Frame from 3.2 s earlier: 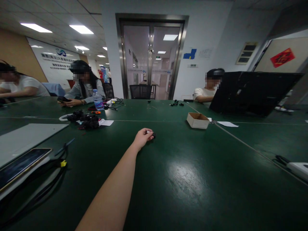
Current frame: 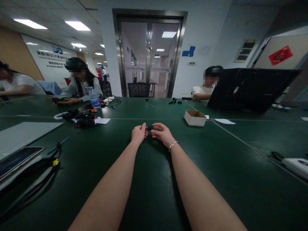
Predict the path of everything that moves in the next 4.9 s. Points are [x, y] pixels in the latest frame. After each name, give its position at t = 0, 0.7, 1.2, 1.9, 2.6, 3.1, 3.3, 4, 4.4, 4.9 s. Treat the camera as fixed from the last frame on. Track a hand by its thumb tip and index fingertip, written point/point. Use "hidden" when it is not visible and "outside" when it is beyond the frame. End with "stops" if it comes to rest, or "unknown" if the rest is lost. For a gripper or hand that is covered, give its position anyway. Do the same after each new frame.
left hand: [145, 123]/[147, 130] [149, 125]/[150, 127] [150, 127]/[149, 122] [149, 126]/[148, 125] [149, 127]/[148, 125] [150, 126]/[148, 126] [147, 124]/[147, 124] [147, 127]/[148, 125] [148, 126]/[148, 128] [147, 127]/[148, 125]
right hand: [151, 131]/[153, 126] [153, 125]/[154, 127] [154, 124]/[154, 127] [153, 124]/[154, 126] [154, 125]/[154, 126] stops

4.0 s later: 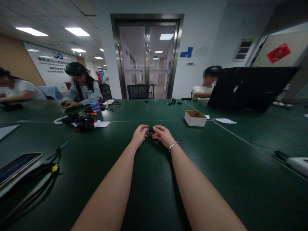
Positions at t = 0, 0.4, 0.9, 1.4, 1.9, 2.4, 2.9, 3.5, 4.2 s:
right hand: [153, 128]/[153, 128] [152, 128]/[153, 128] [152, 129]/[153, 128] [152, 129]/[153, 127] [153, 130]/[153, 128] [153, 130]/[153, 128] [153, 130]/[153, 127] [154, 130]/[153, 127] [149, 134]/[152, 128]

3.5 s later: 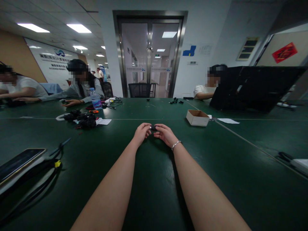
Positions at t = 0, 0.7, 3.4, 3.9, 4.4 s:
small black connector with metal tip: [153, 128] [152, 127] [166, 136] [153, 133] [154, 133]
right hand: [156, 128]/[156, 125] [151, 132]/[154, 127] [161, 141]/[162, 139] [150, 137]/[150, 131] [151, 137]/[152, 134]

